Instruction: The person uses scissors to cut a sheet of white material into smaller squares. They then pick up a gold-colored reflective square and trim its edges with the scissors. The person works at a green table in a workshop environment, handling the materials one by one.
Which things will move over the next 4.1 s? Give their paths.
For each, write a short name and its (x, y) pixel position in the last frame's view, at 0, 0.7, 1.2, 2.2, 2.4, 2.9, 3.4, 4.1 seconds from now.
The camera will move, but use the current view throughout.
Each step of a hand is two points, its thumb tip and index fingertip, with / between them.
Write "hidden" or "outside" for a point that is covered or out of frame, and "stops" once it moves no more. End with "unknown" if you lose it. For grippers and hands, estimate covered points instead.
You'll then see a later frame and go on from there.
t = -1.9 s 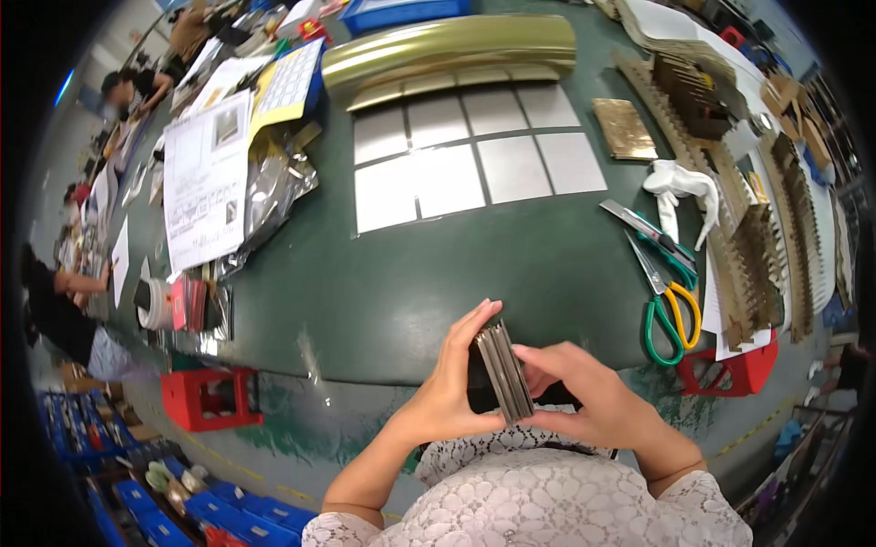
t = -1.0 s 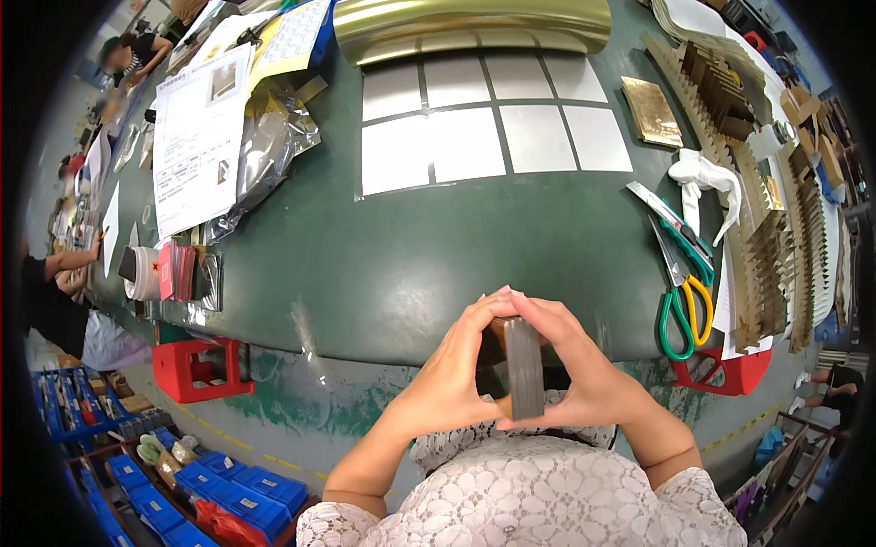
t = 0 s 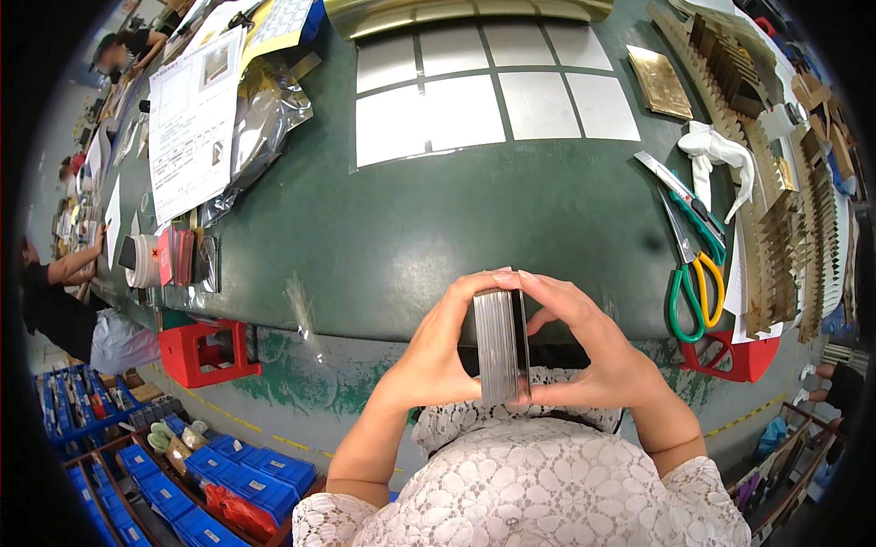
right hand: (527, 390)/(523, 278) (533, 392)/(527, 279) (536, 391)/(527, 280) (539, 391)/(527, 287) (540, 389)/(528, 284) (540, 388)/(531, 285) (539, 403)/(550, 273) (525, 397)/(522, 290)

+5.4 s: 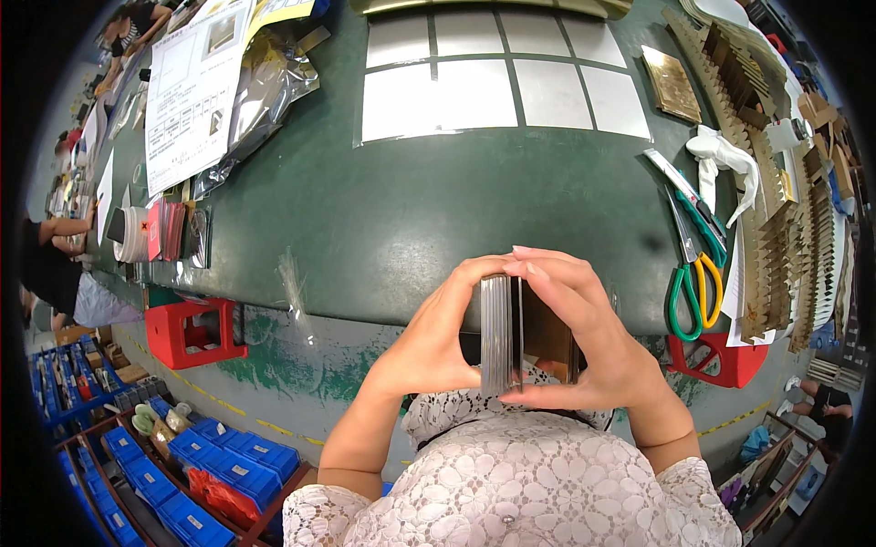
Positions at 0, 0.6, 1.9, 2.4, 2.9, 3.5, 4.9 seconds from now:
right hand: (513, 390)/(520, 277) (521, 383)/(520, 273) (513, 393)/(517, 279) (518, 391)/(523, 276) (521, 386)/(521, 276) (510, 385)/(507, 278) (503, 390)/(496, 281)

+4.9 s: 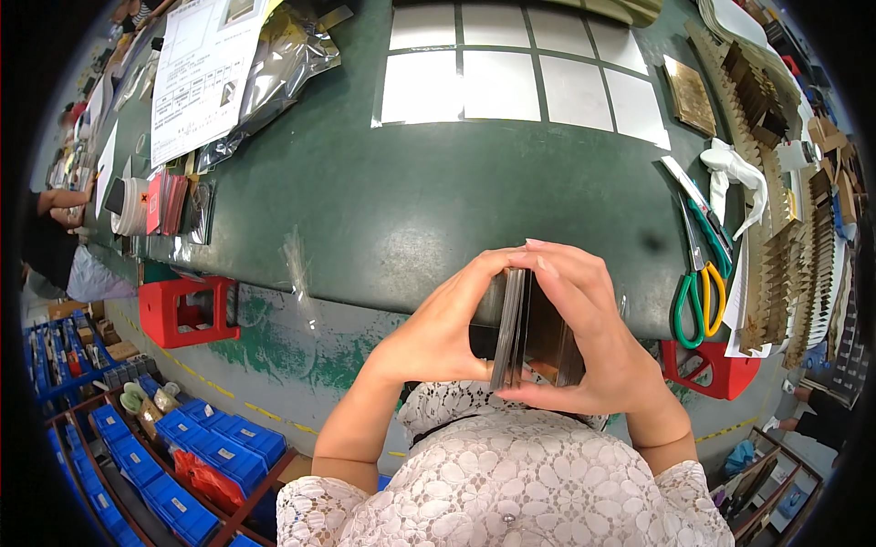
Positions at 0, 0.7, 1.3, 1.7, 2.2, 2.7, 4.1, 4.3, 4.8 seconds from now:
thick stack of gold metal plates: (541, 332) (542, 332) (546, 335) (546, 337) (547, 340) (549, 340) (536, 322) (535, 311) (525, 332)
thin stack of gold metal plates: hidden hidden (510, 326) (509, 326) (514, 329) (513, 329) (482, 316) (363, 257) (253, 211)
left hand: (518, 371)/(524, 258) (520, 372)/(526, 258) (523, 378)/(524, 254) (521, 378)/(526, 256) (520, 385)/(523, 252) (518, 372)/(527, 262) (517, 369)/(507, 248) (422, 299)/(348, 197) (281, 216)/(229, 210)
right hand: (514, 384)/(523, 271) (514, 377)/(522, 267) (510, 387)/(525, 261) (509, 377)/(517, 269) (511, 373)/(515, 270) (513, 373)/(516, 275) (512, 359)/(525, 256) (526, 343)/(537, 241) (498, 355)/(493, 266)

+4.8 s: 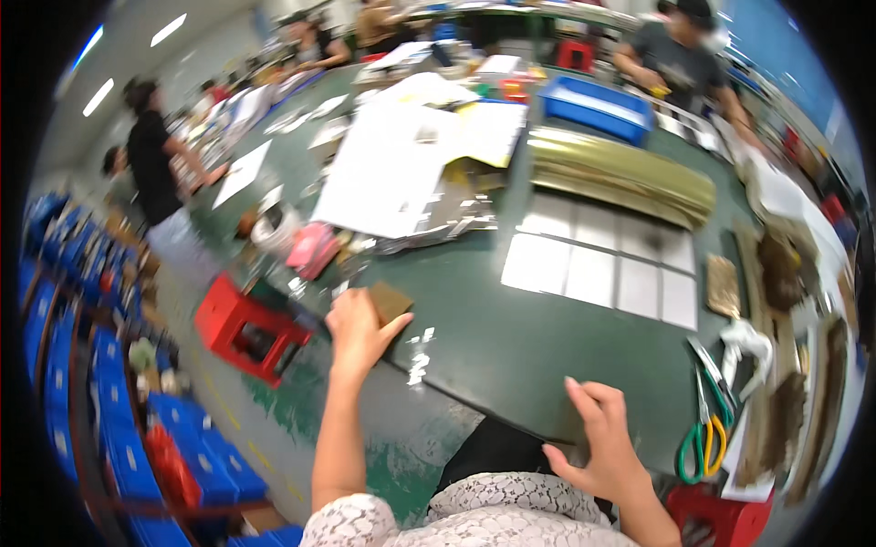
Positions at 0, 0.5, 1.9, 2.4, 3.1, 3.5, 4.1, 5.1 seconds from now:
thick stack of gold metal plates: (575, 435) (546, 435) (616, 473) (626, 485) (598, 482) (636, 485) (649, 456) (628, 357)
small metal pliers: hidden (802, 435) (802, 435) (802, 435) (802, 435) (802, 435) (786, 413) (800, 324)
left hand: (405, 320)/(364, 295) (564, 469)/(584, 390) (592, 476)/(658, 444) (598, 494)/(668, 463) (568, 484)/(629, 446) (600, 485)/(671, 457) (627, 464)/(676, 423) (608, 376)/(641, 322)
right hand: (550, 453)/(567, 388) (524, 441)/(559, 379) (617, 475)/(610, 456) (629, 487)/(626, 465) (604, 482)/(595, 463) (651, 501)/(648, 483) (778, 430)/(790, 426) (792, 329)/(804, 321)

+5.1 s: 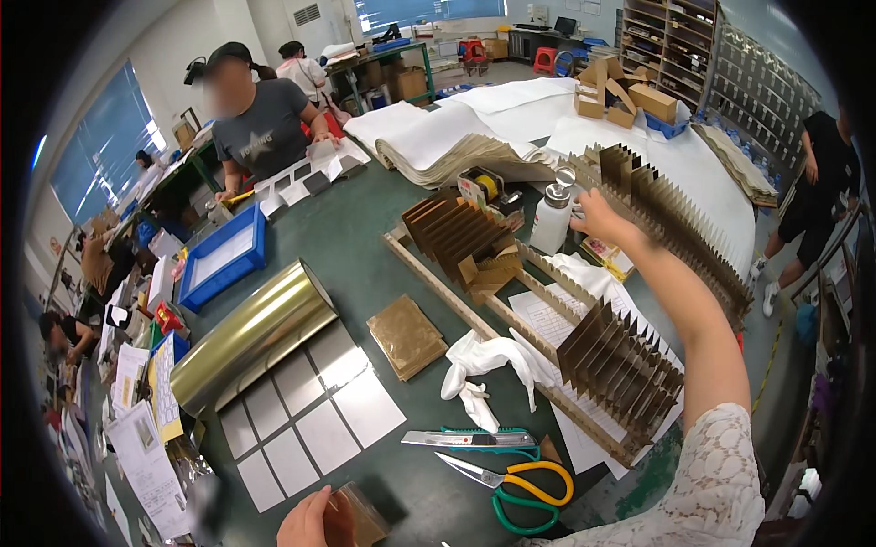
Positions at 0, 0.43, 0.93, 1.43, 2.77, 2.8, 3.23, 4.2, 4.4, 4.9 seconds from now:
thick stack of gold metal plates: (356, 517) (397, 531) (619, 527) (692, 320) (662, 289) (662, 287) hidden hidden hidden hidden
small metal pliers: (576, 208) (587, 226) (587, 226) (587, 226) (587, 226) (587, 226) hidden hidden hidden hidden
left hand: (361, 537)/(332, 490) outside/(381, 500) outside/(666, 481) (359, 536)/(302, 472) (239, 546)/(199, 512) outside/(199, 515) outside/(223, 526) outside outside/(454, 537) outside
right hand: (570, 225)/(578, 202) (603, 224)/(596, 205) (633, 513)/(608, 495) (716, 330)/(706, 322) (651, 308)/(668, 265) (652, 308)/(668, 265) (677, 276)/(686, 242) (497, 523)/(482, 522) (498, 518)/(485, 515) (426, 539)/(411, 539)

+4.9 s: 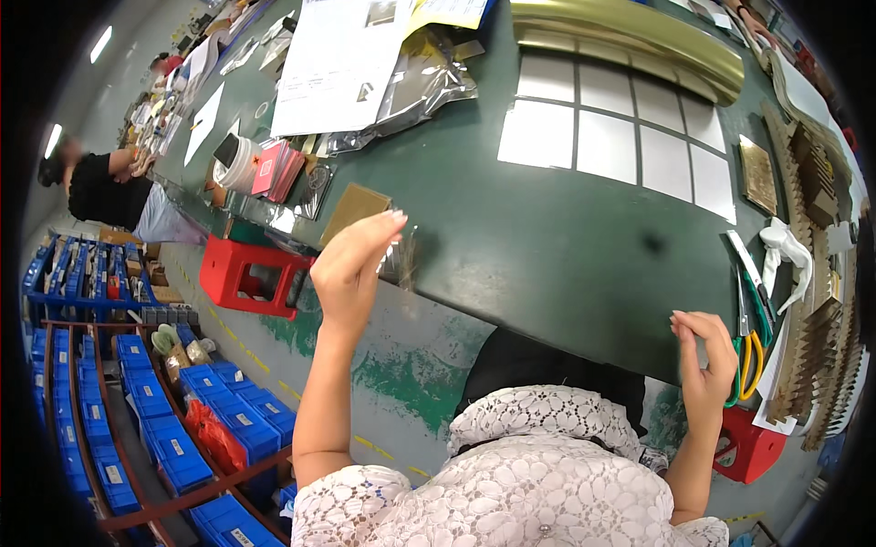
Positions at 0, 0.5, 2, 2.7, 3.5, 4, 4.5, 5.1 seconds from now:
green utility knife: (751, 280) (751, 280) (751, 280) (751, 280) (779, 283) (770, 282) (770, 285) hidden
clear plastic film strip: (400, 250) (415, 269) (403, 252) (390, 272) stops
left hand: (393, 237)/(397, 220) (426, 306)/(426, 277) (385, 285)/(399, 271) (402, 302)/(397, 243) (537, 263)/(557, 242) (515, 264)/(531, 244) (555, 289)/(573, 268) (648, 180)/(657, 188)

